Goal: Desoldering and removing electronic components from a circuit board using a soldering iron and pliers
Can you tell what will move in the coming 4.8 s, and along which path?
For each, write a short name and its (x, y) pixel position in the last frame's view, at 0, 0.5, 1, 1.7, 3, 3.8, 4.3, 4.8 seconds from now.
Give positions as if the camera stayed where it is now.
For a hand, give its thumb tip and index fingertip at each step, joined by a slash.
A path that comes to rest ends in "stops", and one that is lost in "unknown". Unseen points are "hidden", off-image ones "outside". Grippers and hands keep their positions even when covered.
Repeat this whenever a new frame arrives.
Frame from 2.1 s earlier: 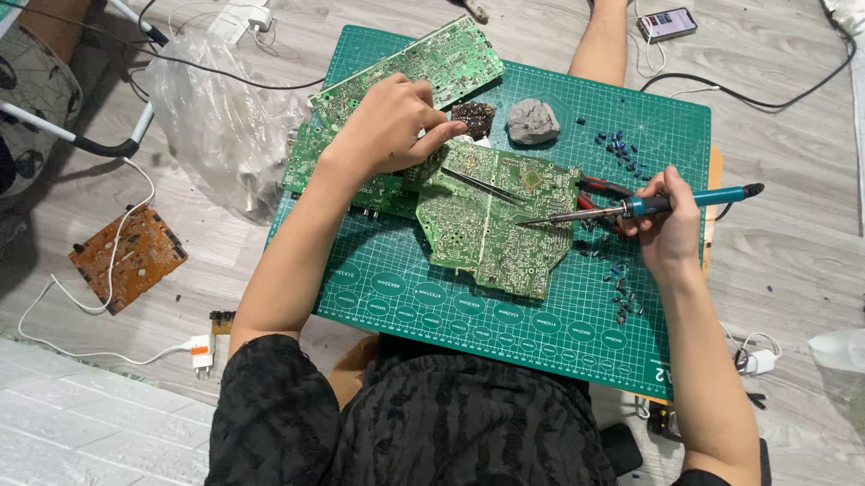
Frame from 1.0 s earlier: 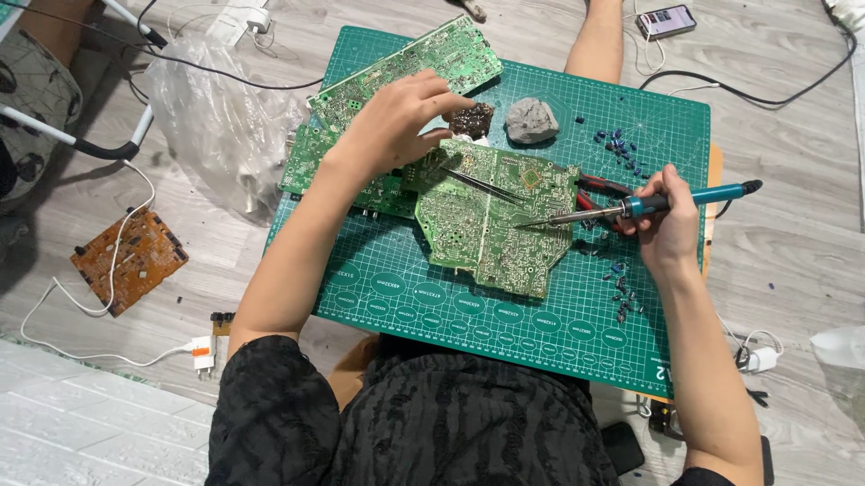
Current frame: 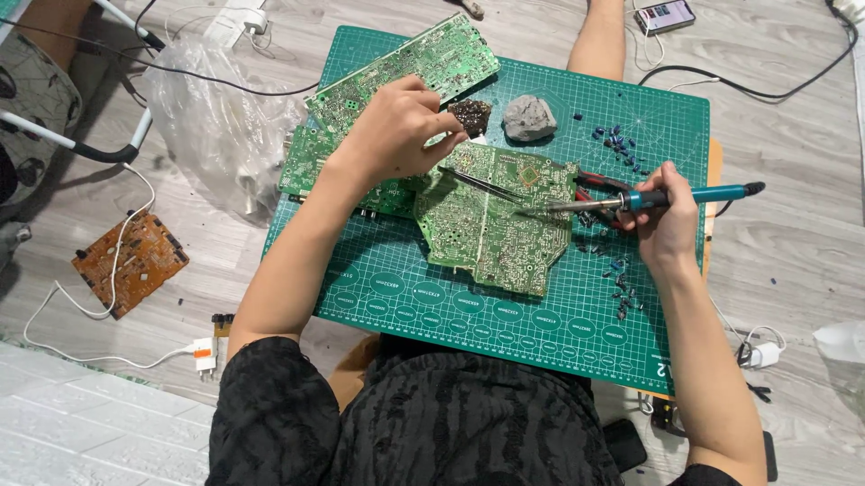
teal soldering iron: (635, 201) (634, 200) (634, 200) (633, 200) (623, 220) (623, 218) (611, 223) (618, 227)
metal tweezers: (478, 182) (478, 182) (478, 182) (478, 183) (482, 151) stops
left hand: (461, 126)/(444, 138) (461, 143)/(451, 147) (470, 136)/(456, 134) (466, 175)/(459, 171) (478, 143)/(465, 138) stops
right hand: (674, 163)/(652, 188) (673, 162)/(651, 187) (676, 160)/(654, 189) (677, 158)/(647, 188) (610, 214)/(616, 205) (621, 202)/(607, 224) (601, 212)/(605, 237) (609, 214)/(614, 241)

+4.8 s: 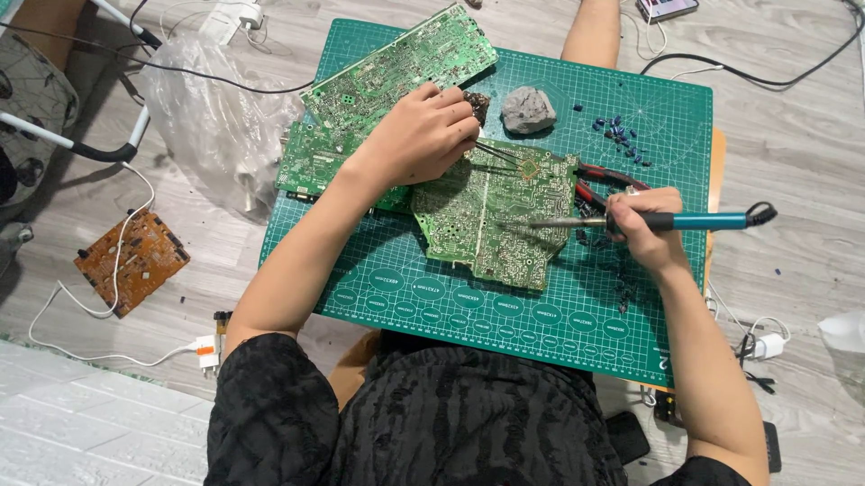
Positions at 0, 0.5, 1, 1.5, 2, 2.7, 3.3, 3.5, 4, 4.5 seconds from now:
right hand: (615, 208)/(620, 236) (621, 204)/(625, 230) (619, 199)/(619, 228) (619, 199)/(617, 230) (621, 201)/(623, 231) (622, 195)/(620, 221) (618, 198)/(618, 228) (622, 195)/(612, 217) stops

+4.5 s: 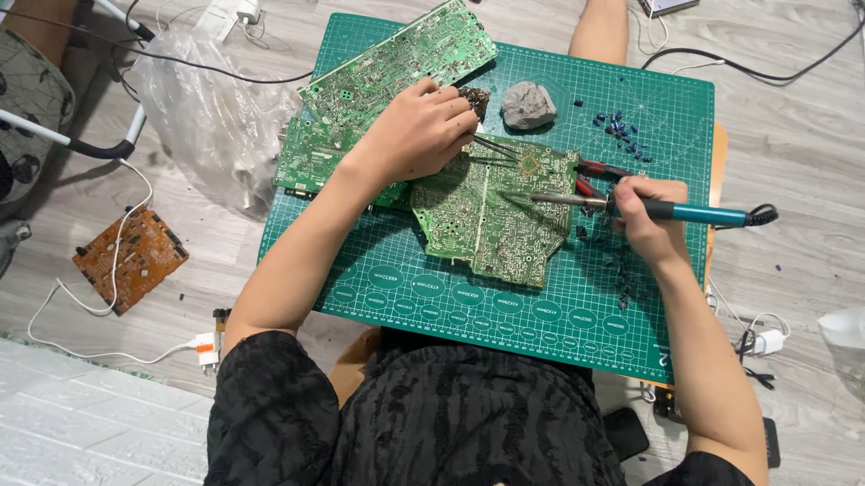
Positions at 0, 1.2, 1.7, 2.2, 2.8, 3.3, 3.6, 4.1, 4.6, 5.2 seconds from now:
teal soldering iron: (624, 205) (623, 212) (637, 206) (631, 204) (630, 206) (641, 198) (636, 191) (647, 190) (650, 191) (654, 187)
right hand: (618, 188)/(614, 210) (615, 196)/(612, 218) (634, 188)/(622, 202) (623, 183)/(618, 207) (621, 186)/(612, 203) (634, 176)/(625, 199) (633, 171)/(623, 185) (647, 165)/(637, 197) (649, 169)/(640, 199) (654, 161)/(641, 192)

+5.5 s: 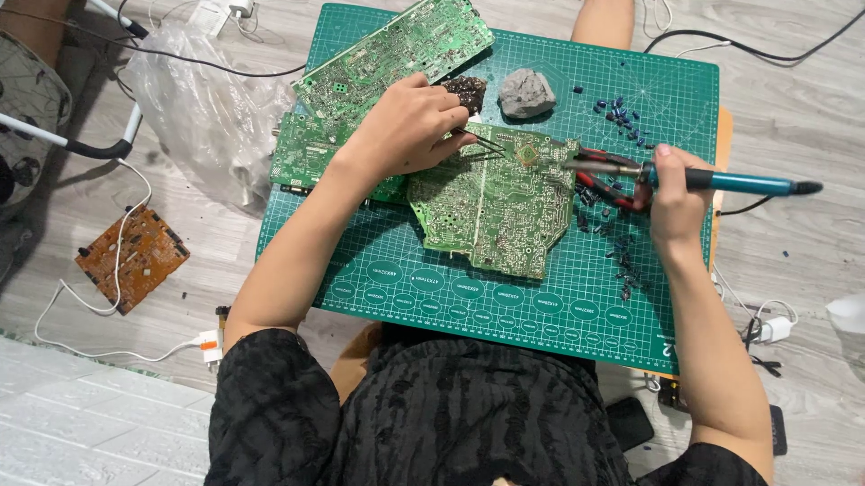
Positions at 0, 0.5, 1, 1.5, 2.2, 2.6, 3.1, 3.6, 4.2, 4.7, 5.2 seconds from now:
metal tweezers: (469, 134) (469, 134) (469, 134) (469, 134) (470, 133) (474, 134) (474, 134) (475, 134) (475, 144) (479, 138) (488, 134)

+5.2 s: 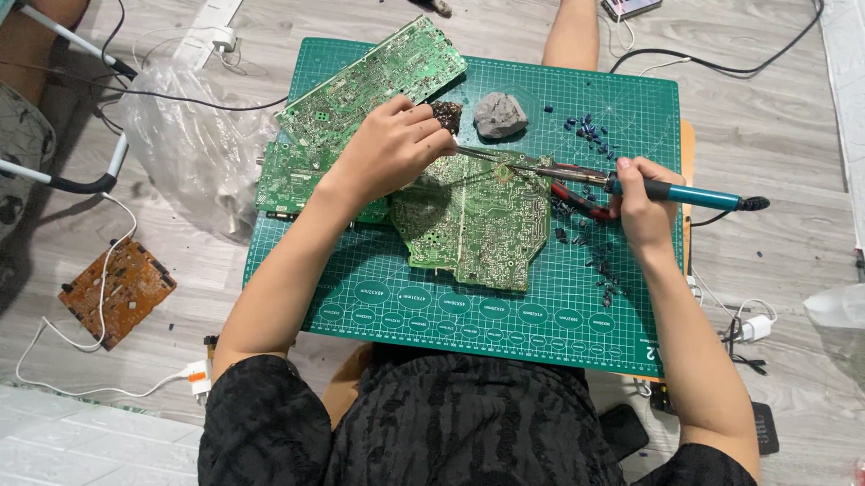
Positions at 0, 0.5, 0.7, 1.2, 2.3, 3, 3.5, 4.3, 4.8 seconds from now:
left hand: (458, 139)/(439, 144) (456, 140)/(432, 143) (453, 143)/(429, 144) (449, 144)/(431, 143) (442, 148)/(430, 142) (444, 144)/(431, 143) stops
right hand: (622, 157)/(615, 194) (624, 155)/(615, 195) (622, 156)/(612, 193) (625, 155)/(610, 189) (622, 158)/(613, 185) (625, 156)/(614, 178) (626, 156)/(617, 185) (625, 155)/(618, 183) (623, 156)/(612, 175)

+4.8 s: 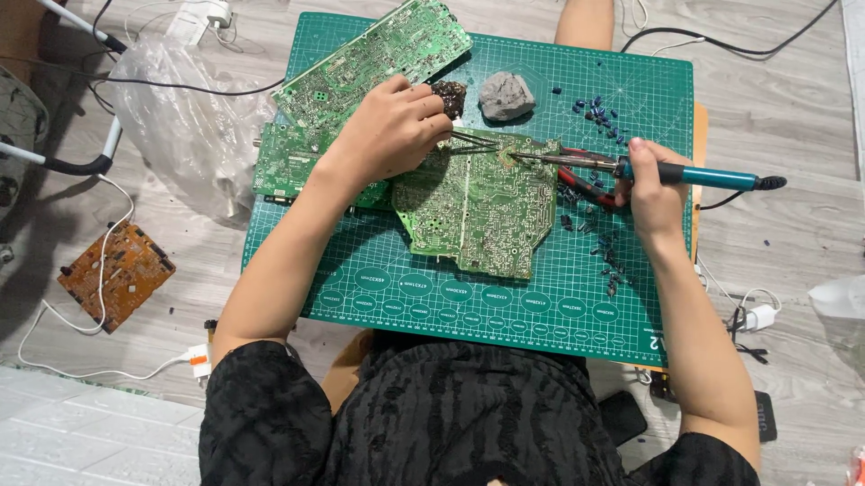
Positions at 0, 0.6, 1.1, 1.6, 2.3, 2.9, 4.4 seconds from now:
right hand: (636, 143)/(624, 163) (636, 143)/(626, 171) (637, 145)/(628, 173) (632, 147)/(625, 176) (638, 147)/(628, 174) (643, 146)/(631, 172) (655, 147)/(637, 163)

